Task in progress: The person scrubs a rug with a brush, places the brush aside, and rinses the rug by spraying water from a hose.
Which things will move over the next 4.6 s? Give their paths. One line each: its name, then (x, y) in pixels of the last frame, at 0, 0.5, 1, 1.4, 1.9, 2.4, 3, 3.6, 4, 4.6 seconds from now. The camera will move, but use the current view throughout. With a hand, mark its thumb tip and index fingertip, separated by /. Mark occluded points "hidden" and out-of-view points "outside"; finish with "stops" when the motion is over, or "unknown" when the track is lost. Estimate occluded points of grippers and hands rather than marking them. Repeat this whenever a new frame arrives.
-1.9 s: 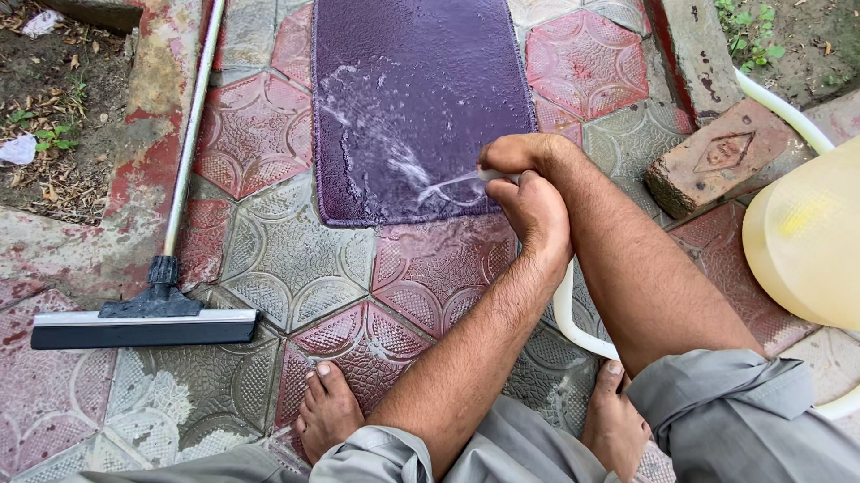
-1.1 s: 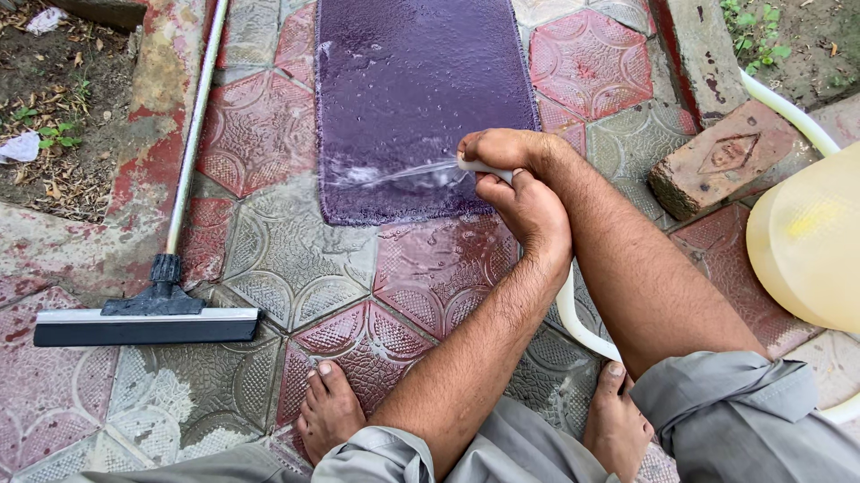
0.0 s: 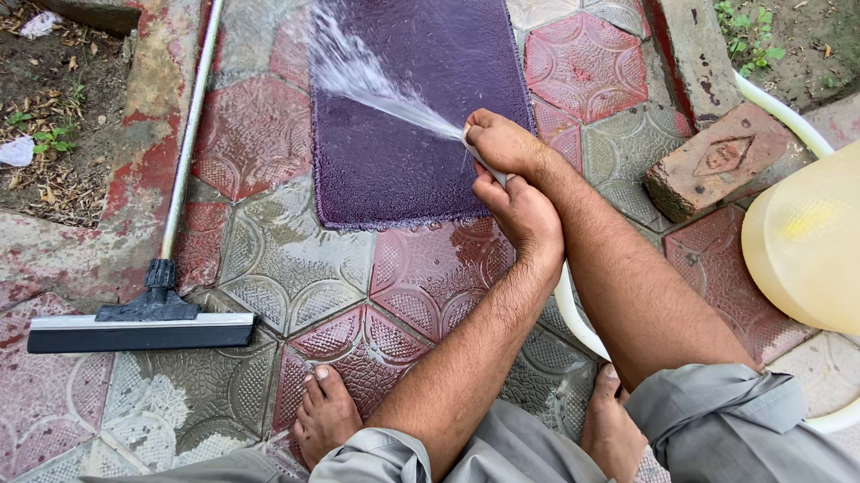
white garden hose: (564, 303) (566, 301) (568, 301) (565, 299) (563, 297) (562, 297) (562, 302) (573, 307) (585, 304) (590, 307)
left hand: (508, 171)/(491, 162) (508, 173)/(493, 163) (509, 175)/(496, 165) (511, 174)/(503, 160) (513, 170)/(515, 158) (522, 169)/(526, 160) (540, 177)/(545, 182) (545, 190)/(535, 193) (534, 193)/(520, 201) (527, 188)/(506, 192)
right hand: (469, 134)/(468, 138) (474, 127)/(476, 129) (470, 125)/(473, 128) (486, 117)/(491, 108) (506, 111)/(518, 107) (517, 119)/(532, 113) (525, 155)/(530, 149) (509, 177)/(509, 177) (487, 184)/(485, 190) (472, 179)/(473, 191)

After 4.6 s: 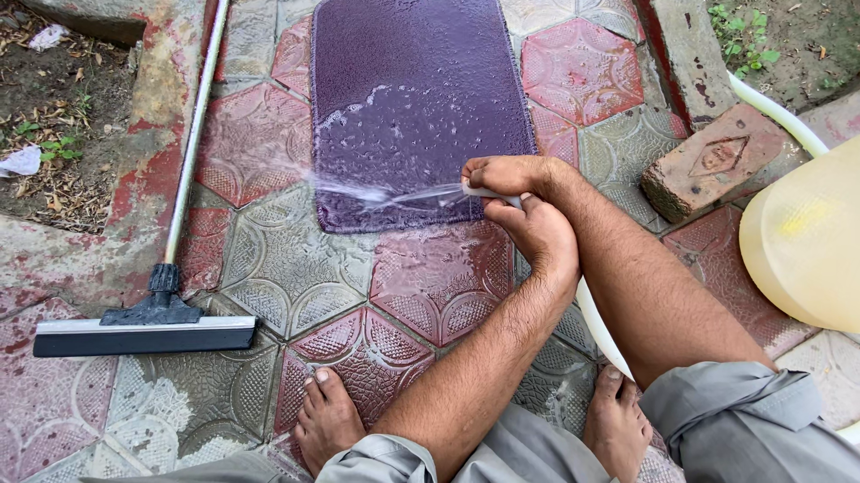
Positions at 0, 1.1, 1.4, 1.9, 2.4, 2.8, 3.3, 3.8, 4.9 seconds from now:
white garden hose: (589, 309) (556, 268) (543, 281) (525, 256) (521, 259) (528, 263) (511, 258) (508, 260) (519, 276)
left hand: (525, 191)/(504, 195) (505, 142)/(504, 131) (521, 148)/(520, 134) (494, 137)/(500, 150) (461, 133)/(480, 150) (490, 131)/(491, 150) (451, 136)/(469, 136) (486, 132)/(505, 139) (504, 144)/(522, 145)
right hand: (470, 183)/(471, 194) (494, 92)/(502, 86) (514, 101)/(515, 100) (500, 91)/(504, 79) (486, 113)/(487, 112) (498, 118)/(496, 119) (451, 121)/(455, 124) (507, 116)/(514, 117) (517, 133)/(520, 138)

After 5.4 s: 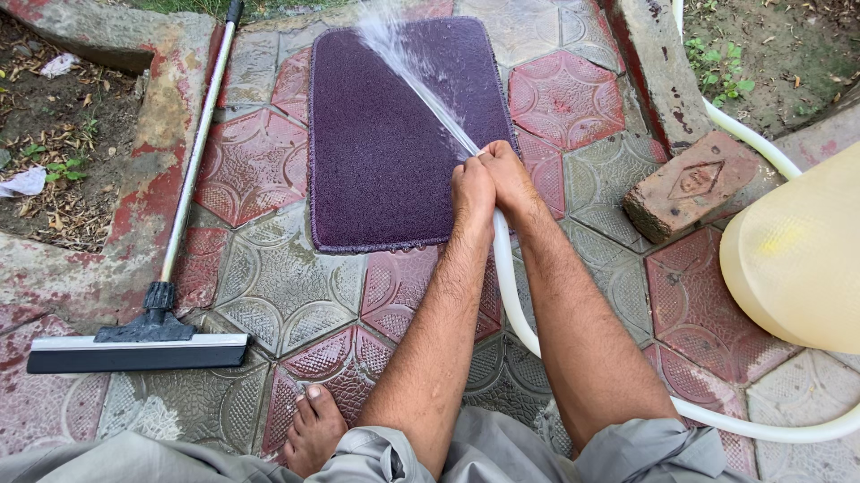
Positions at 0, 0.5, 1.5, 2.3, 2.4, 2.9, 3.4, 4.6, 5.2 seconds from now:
white garden hose: (508, 284) (519, 283) (532, 294) (525, 293) (518, 293) (524, 297) (529, 300) (517, 294) (500, 291)
left hand: (473, 159)/(487, 167) (464, 165)/(467, 173) (435, 200)/(447, 205) (470, 187)/(487, 187) (474, 184)/(492, 185) (508, 186)/(525, 187) (504, 194)/(521, 196) (465, 181)/(484, 185) (486, 170)/(502, 180)
right hand: (480, 153)/(481, 158) (465, 163)/(470, 165) (432, 205)/(434, 205) (463, 209)/(470, 213) (468, 200)/(480, 203) (507, 191)/(515, 192) (492, 210)/(493, 216) (468, 191)/(475, 196) (499, 170)/(516, 167)

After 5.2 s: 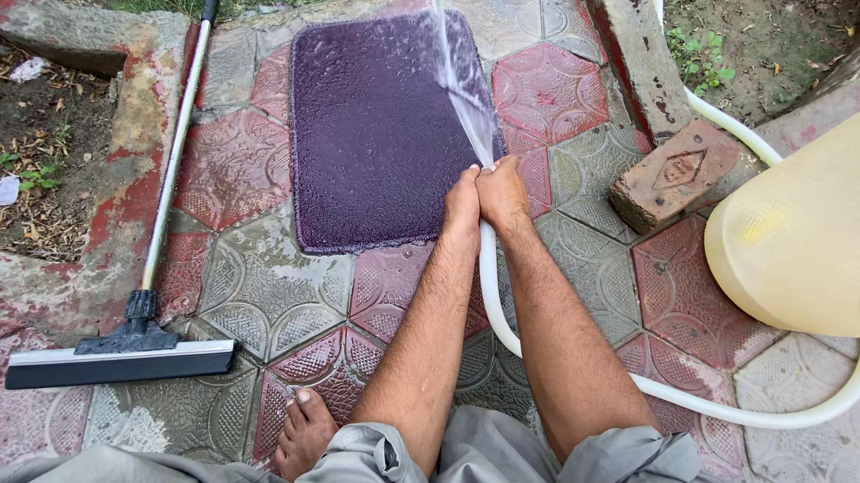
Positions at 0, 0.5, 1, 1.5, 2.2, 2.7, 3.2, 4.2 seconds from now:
left hand: (472, 168)/(488, 178) (450, 173)/(469, 180) (453, 168)/(469, 170) (467, 162)/(482, 171) (456, 169)/(471, 172) (442, 172)/(460, 177) (438, 169)/(456, 173) (459, 164)/(474, 170)
right hand: (484, 168)/(501, 164) (453, 173)/(459, 177) (463, 168)/(472, 168) (481, 163)/(497, 160) (466, 166)/(476, 164) (448, 171)/(454, 172) (451, 167)/(457, 168) (473, 164)/(486, 162)

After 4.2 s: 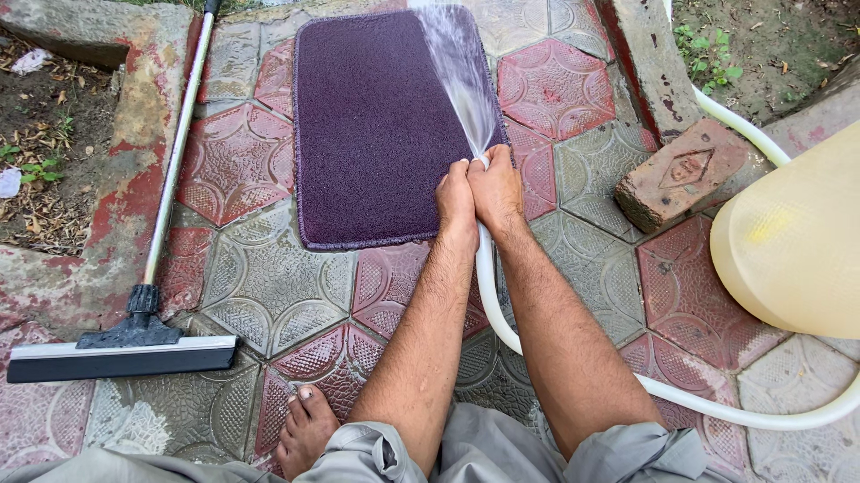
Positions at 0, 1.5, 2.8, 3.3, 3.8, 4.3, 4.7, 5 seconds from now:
left hand: (462, 162)/(477, 168) (432, 178)/(450, 182) (454, 170)/(467, 175) (460, 179)/(469, 181) (456, 181)/(467, 182) stops
right hand: (477, 162)/(489, 160) (439, 173)/(446, 177) (470, 163)/(479, 162) (475, 168)/(484, 165) (470, 162)/(469, 157) (479, 169)/(479, 169) stops

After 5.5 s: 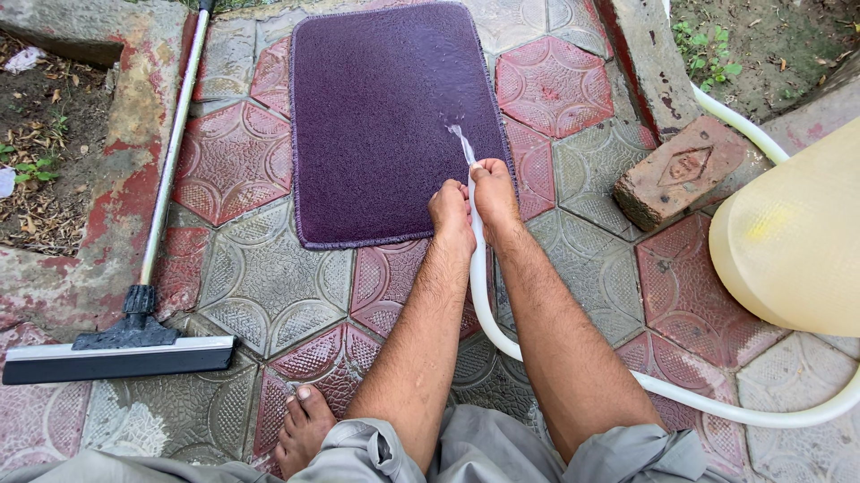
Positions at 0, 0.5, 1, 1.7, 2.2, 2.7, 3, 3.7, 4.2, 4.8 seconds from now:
left hand: (457, 183)/(463, 187) (459, 184)/(465, 188) (460, 186)/(464, 190) (461, 186)/(465, 190) (460, 185)/(464, 189) (444, 185)/(464, 188) (435, 192)/(459, 191) (452, 185)/(465, 190) (442, 190)/(454, 194) (450, 192)/(462, 195)
right hand: (475, 166)/(473, 167) (480, 169)/(478, 170) (475, 170)/(475, 171) (476, 174)/(475, 176) (476, 172)/(475, 174) (473, 171)/(472, 172) (460, 174)/(458, 176) (485, 167)/(482, 173) (462, 177)/(460, 180) (496, 169)/(493, 174)

